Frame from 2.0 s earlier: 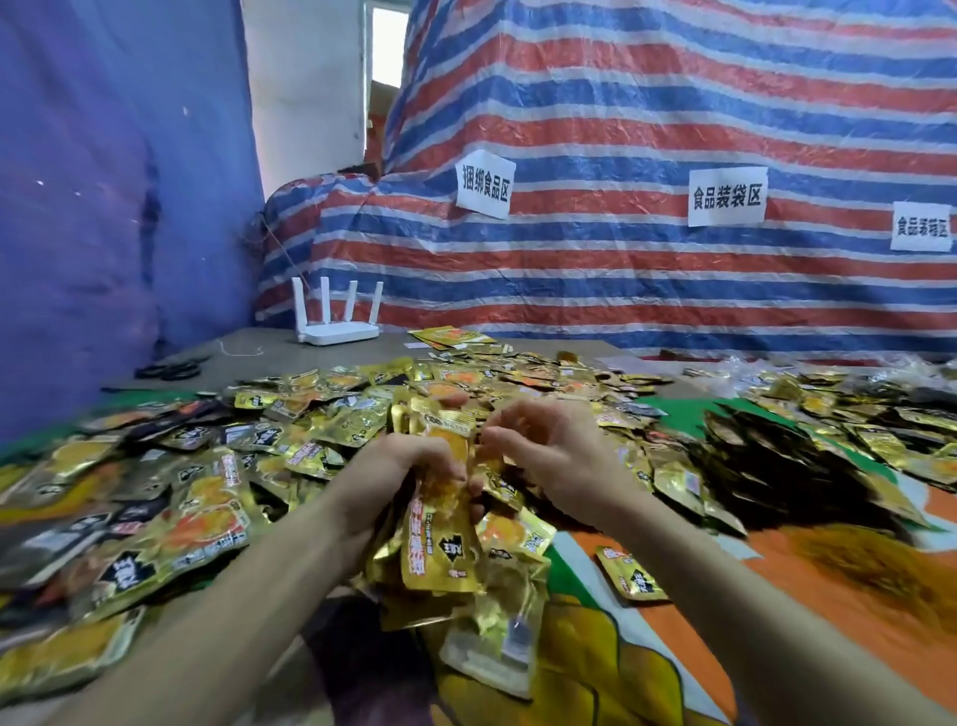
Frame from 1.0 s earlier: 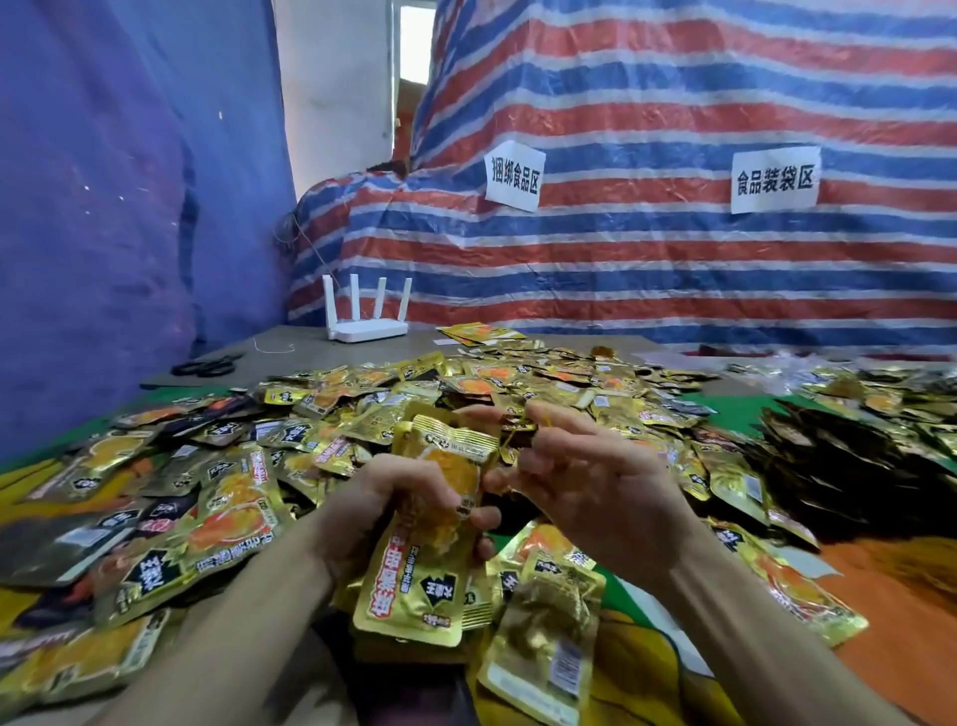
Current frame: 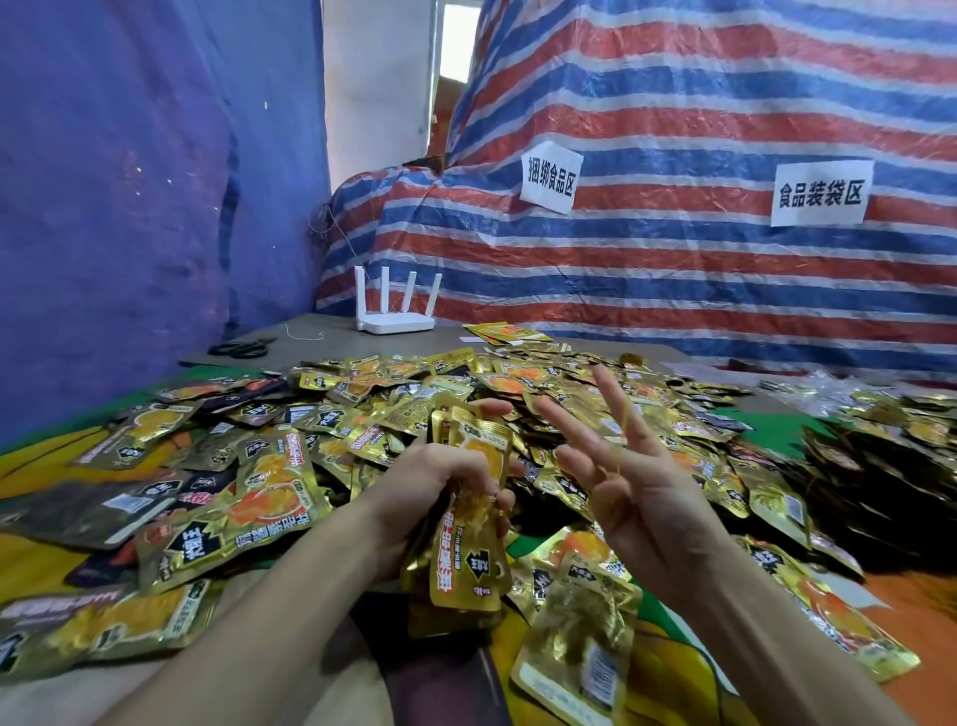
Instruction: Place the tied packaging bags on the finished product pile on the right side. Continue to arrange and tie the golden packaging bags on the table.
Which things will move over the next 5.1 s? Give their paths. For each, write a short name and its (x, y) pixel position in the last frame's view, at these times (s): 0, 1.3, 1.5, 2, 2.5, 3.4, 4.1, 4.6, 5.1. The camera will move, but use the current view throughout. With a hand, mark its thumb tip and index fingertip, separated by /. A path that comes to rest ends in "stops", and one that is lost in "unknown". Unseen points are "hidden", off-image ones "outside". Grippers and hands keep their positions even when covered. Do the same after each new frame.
bundle of golden packaging bags: (464, 516) (432, 415) (426, 409) (472, 435) (479, 445) (914, 501) hidden hidden hidden
left hand: (500, 495)/(527, 460) (468, 364)/(402, 321) (450, 348)/(389, 327) (463, 379)/(458, 378) (489, 392)/(470, 385) (698, 512)/(696, 499) (745, 474)/(742, 478) (639, 498)/(619, 481) (634, 650)/(551, 551)
right hand: (579, 447)/(585, 367) (465, 505)/(469, 434) (455, 515)/(463, 426) (462, 522)/(481, 425) (471, 524)/(482, 449) (861, 523)/outside (793, 409)/(834, 406) (660, 439)/(694, 453) (635, 525)/(655, 528)

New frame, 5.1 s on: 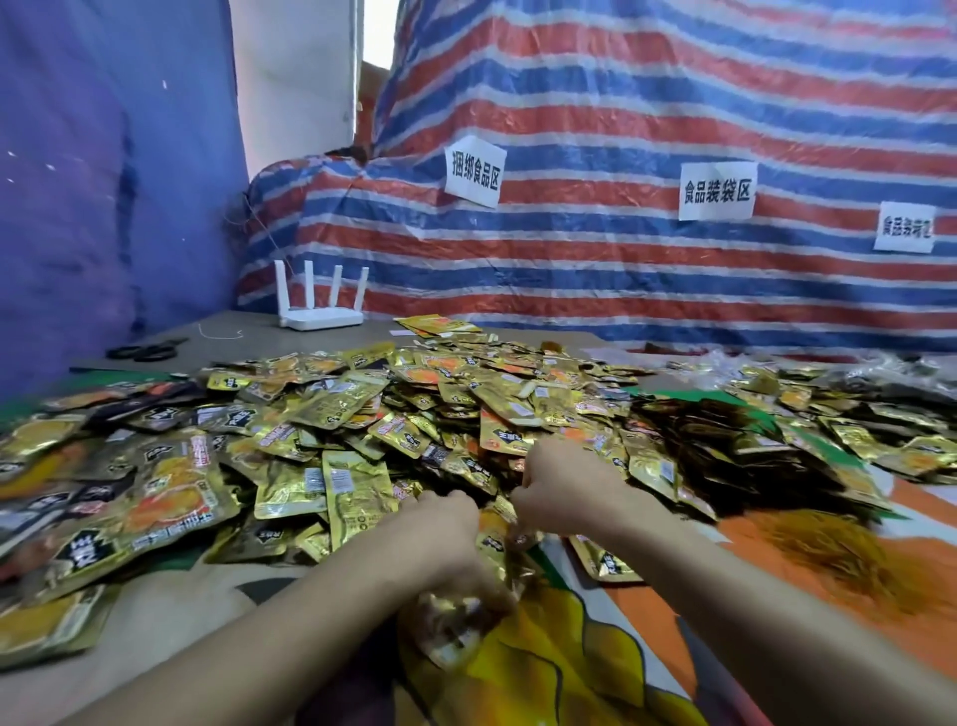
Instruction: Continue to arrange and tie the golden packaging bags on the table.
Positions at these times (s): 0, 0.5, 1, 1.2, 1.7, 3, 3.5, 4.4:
bundle of golden packaging bags: (456, 599) (449, 525) (408, 439) (426, 409) (436, 420) (457, 471) (431, 444) (602, 509)
left hand: (521, 602)/(456, 526) (482, 522)/(442, 485) (446, 413)/(426, 437) (434, 388)/(429, 399) (448, 418)/(422, 390) (487, 500)/(473, 443) (452, 455)/(439, 388) (608, 535)/(652, 444)
right hand: (529, 495)/(542, 495) (542, 486)/(517, 409) (495, 412)/(499, 395) (483, 374)/(488, 364) (476, 369)/(468, 372) (474, 398)/(439, 414) (492, 492)/(529, 512) (777, 518)/(758, 513)

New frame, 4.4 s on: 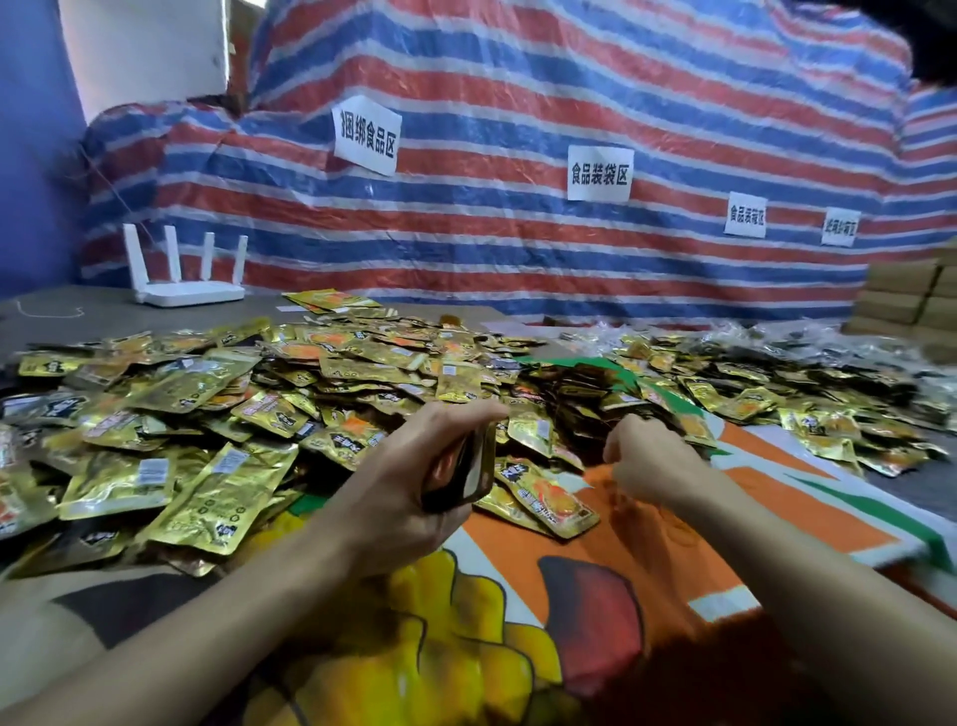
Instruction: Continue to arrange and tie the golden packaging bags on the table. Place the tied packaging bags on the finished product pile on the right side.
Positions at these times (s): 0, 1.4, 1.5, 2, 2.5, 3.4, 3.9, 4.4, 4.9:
bundle of golden packaging bags: (464, 467) (306, 430) (317, 436) (302, 417) (246, 375) (312, 402) (301, 400) (366, 403) (564, 325)
yellow rubber band: hidden hidden (365, 417) (379, 389) (325, 466) hidden hidden hidden hidden
left hand: (471, 490)/(507, 402) (335, 417)/(348, 406) (343, 436)/(360, 406) (322, 402)/(321, 382) (278, 345)/(204, 291) (303, 353)/(334, 376) (319, 369)/(311, 373) (387, 383)/(346, 371) (503, 399)/(503, 383)
right hand: (627, 462)/(614, 459) (393, 406)/(392, 413) (419, 388)/(419, 390) (346, 412)/(365, 366) (332, 440)/(294, 386) (303, 448)/(329, 398) (297, 460)/(328, 396) (369, 453)/(398, 387) (554, 345)/(582, 317)

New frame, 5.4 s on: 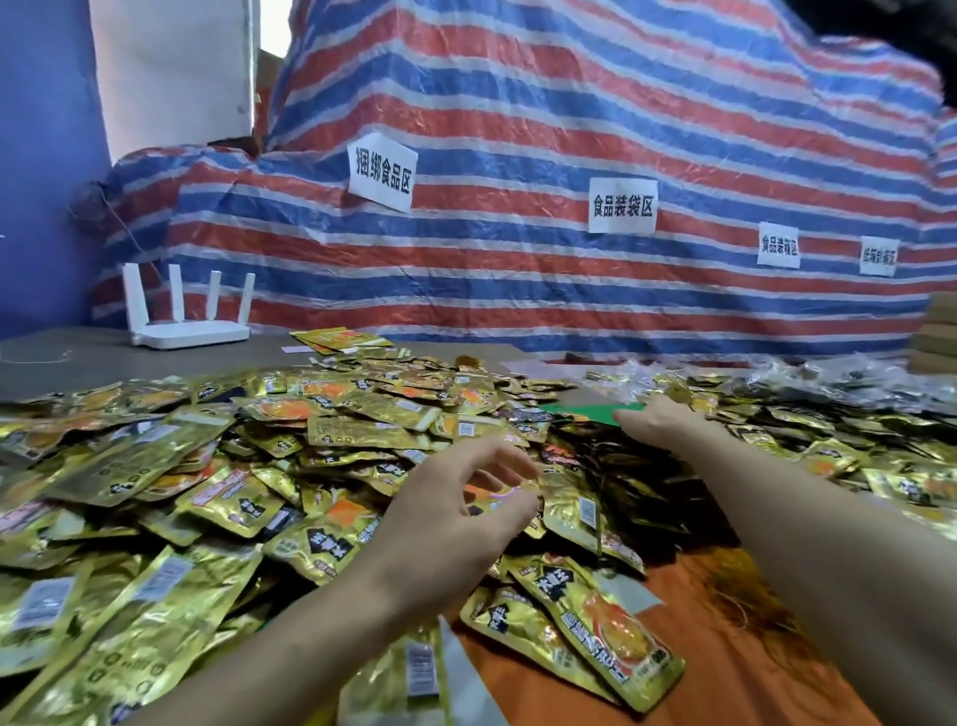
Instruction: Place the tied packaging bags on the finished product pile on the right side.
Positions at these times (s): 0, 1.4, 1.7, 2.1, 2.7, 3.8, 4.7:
bundle of golden packaging bags: hidden hidden (222, 512) (223, 508) (257, 512) (247, 553) (344, 544)
left hand: (544, 491)/(547, 478) (226, 579)/(206, 563) (231, 442)/(230, 485) (214, 449)/(201, 472) (264, 519)/(272, 469) (310, 557)/(226, 405) (369, 575)/(398, 461)
right hand: (620, 411)/(655, 420) (410, 503)/(416, 471) (389, 423)/(402, 476) (350, 418)/(335, 462) (262, 524)/(244, 491) (291, 525)/(285, 458) (365, 543)/(320, 473)

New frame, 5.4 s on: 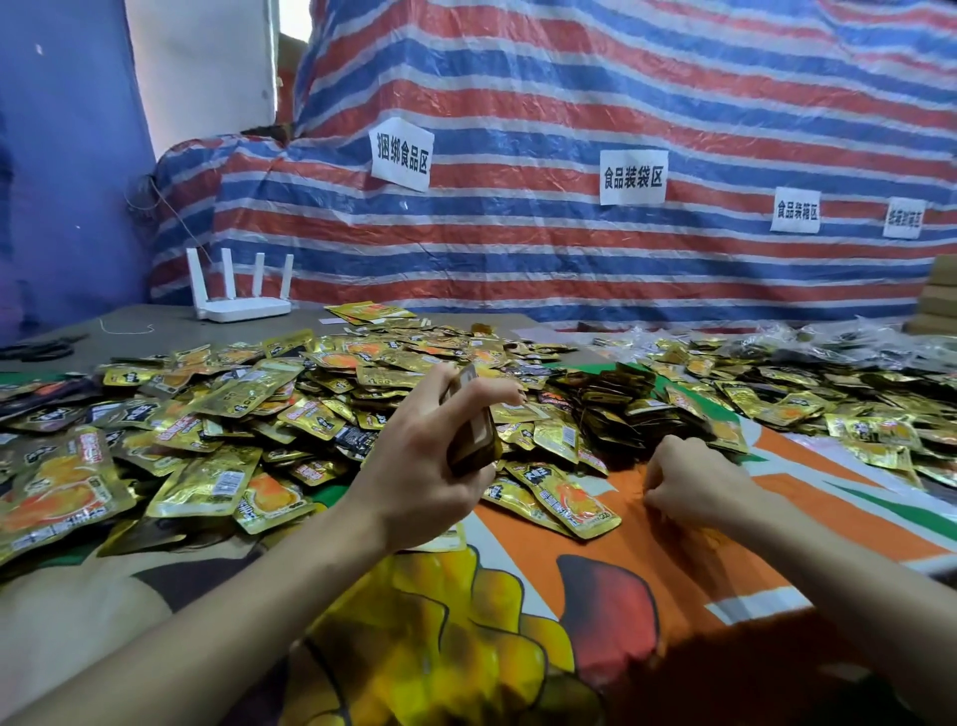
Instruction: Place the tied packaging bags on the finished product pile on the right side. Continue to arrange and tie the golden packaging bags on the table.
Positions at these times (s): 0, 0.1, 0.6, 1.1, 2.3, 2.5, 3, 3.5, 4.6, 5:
bundle of golden packaging bags: (471, 430) (469, 430) (485, 442) (416, 446) (307, 476) (307, 477) (312, 463) (285, 424) (315, 435) (391, 434)
yellow rubber band: hidden hidden hidden hidden hidden (346, 412) (349, 422) (307, 442) (327, 447) hidden
left hand: (484, 460)/(521, 398) (482, 460)/(520, 396) (495, 469)/(539, 409) (451, 414)/(451, 352) (327, 438)/(358, 384) (330, 445)/(353, 408) (323, 430)/(327, 385) (283, 385)/(249, 354) (330, 393)/(304, 371) (413, 381)/(378, 355)
right hand: (655, 492)/(650, 494) (659, 492)/(653, 495) (657, 492)/(653, 490) (496, 374)/(494, 380) (416, 391)/(413, 402) (392, 396)/(365, 374) (325, 441)/(336, 408) (263, 491)/(290, 427) (294, 501)/(339, 442) (380, 484)/(421, 433)

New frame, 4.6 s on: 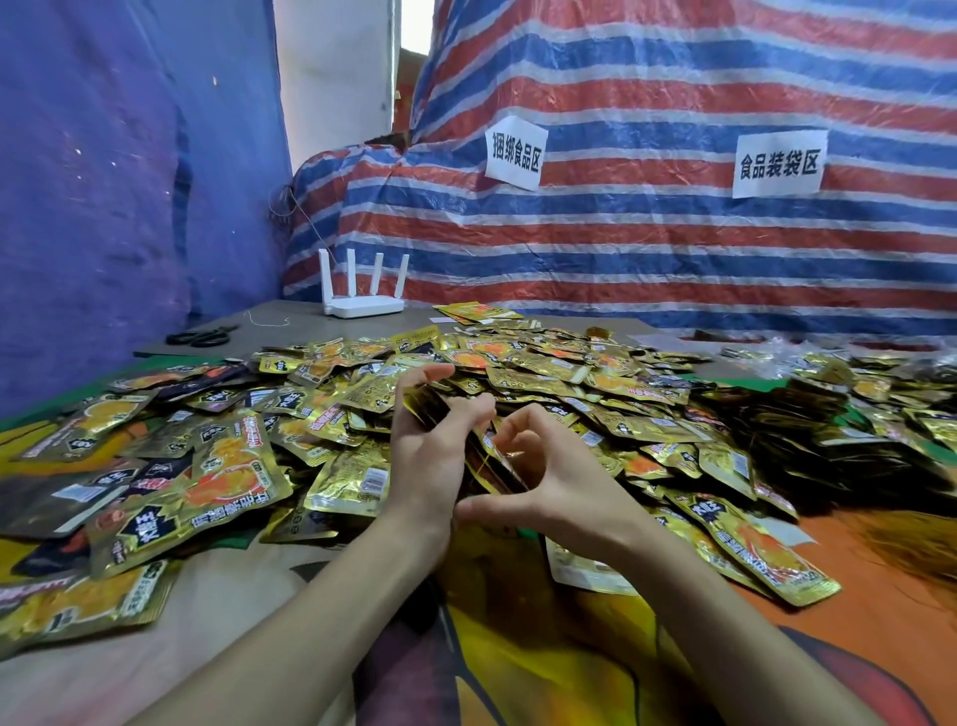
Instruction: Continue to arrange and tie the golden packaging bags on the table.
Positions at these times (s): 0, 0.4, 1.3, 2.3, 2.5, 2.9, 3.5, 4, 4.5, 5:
bundle of golden packaging bags: (471, 442) (560, 447) (831, 373) (851, 399) stops
bundle of golden packaging bags: hidden hidden hidden hidden hidden (581, 456) (524, 385) (467, 439) (448, 451) (468, 446)
left hand: (490, 396)/(463, 370) (598, 389)/(538, 356) (733, 425)/(731, 405) (520, 507)/(507, 431) (455, 507)/(461, 423) (543, 478)/(595, 442) (527, 358)/(490, 351) (475, 379)/(442, 372) (465, 399)/(430, 394) (513, 431)/(466, 362)
right hand: (456, 515)/(494, 451) (550, 506)/(590, 450) (803, 390)/(853, 393) (585, 489)/(601, 415) (618, 495)/(617, 413) (607, 482)/(603, 439) (574, 406)/(575, 418) (491, 461)/(477, 452) (470, 482)/(498, 403) (457, 496)/(470, 405)

